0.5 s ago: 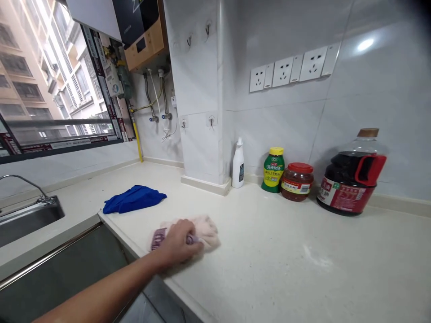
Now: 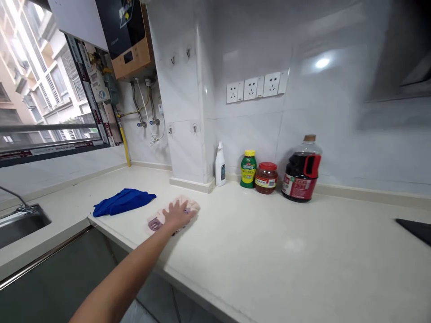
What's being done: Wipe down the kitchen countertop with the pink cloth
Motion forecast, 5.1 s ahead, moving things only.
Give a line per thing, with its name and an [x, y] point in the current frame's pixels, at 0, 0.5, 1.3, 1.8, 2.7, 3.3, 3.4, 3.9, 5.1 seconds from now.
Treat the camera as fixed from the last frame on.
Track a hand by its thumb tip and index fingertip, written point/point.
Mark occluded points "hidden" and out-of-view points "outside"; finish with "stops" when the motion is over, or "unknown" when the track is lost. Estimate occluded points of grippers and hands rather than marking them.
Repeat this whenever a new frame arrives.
pink cloth with purple print: [174, 215] [250, 282] [151, 242] [200, 274] outside outside outside outside [379, 238]
left hand: [196, 211]/[186, 202] [296, 322]/[280, 272] [167, 239]/[159, 224] [230, 287]/[218, 257] [230, 264]/[228, 252] [191, 241]/[188, 234] [191, 242]/[187, 234] [191, 244]/[187, 234] [193, 247]/[194, 238]

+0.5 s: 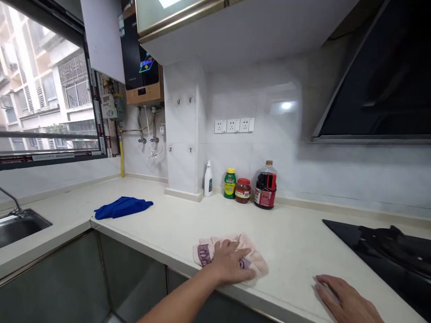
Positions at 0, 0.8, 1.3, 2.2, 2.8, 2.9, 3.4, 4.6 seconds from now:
pink cloth with purple print: [230, 258] [155, 237] [195, 256] [256, 285] [254, 285] [291, 299] outside [313, 231]
left hand: [256, 275]/[250, 251] [169, 234]/[161, 224] [216, 261]/[208, 244] [217, 245]/[216, 240] [188, 234]/[184, 232] [188, 235]/[184, 232] [188, 236]/[184, 232] [189, 240]/[189, 235]

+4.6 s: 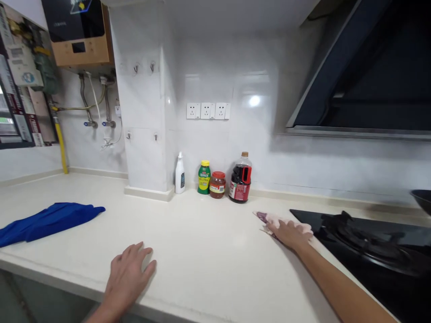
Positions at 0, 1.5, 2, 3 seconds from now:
pink cloth with purple print: [283, 225] [267, 220] [204, 267] [324, 270]
left hand: [148, 262]/[150, 252] [150, 256]/[147, 247] [150, 258]/[148, 253] [148, 252]/[145, 248]
right hand: [269, 225]/[277, 224] [252, 218]/[258, 215] [197, 297]/[190, 269] [314, 279]/[307, 255]

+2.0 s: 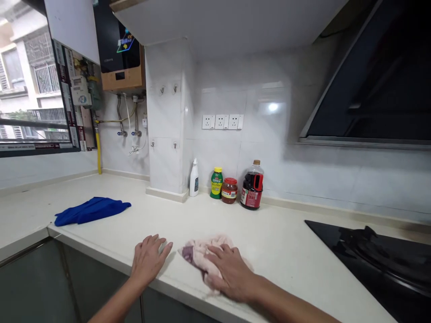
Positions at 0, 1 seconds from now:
pink cloth with purple print: [213, 257] [333, 279]
right hand: [207, 280]/[201, 259] [322, 285]/[317, 263]

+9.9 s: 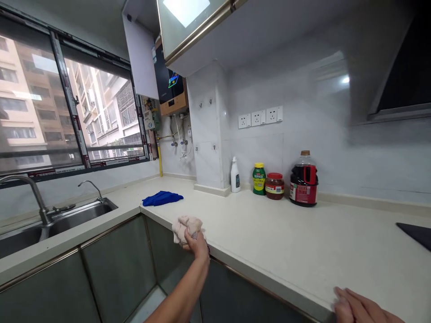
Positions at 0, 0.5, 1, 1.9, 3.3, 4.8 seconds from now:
pink cloth with purple print: [188, 231] [216, 251] [209, 243] [256, 272] [263, 270] [326, 301]
left hand: [199, 232]/[187, 230] [224, 246]/[210, 239] [219, 239]/[204, 235] [265, 267]/[245, 253] unknown

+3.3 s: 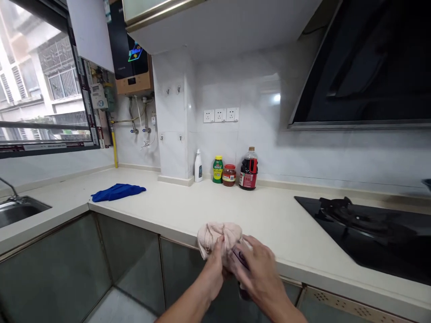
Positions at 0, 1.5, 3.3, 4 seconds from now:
pink cloth with purple print: [221, 243] [259, 254] outside [333, 273]
right hand: [240, 262]/[236, 244] [259, 264]/[248, 241] [420, 282]/[419, 281] [336, 272]/[343, 259]

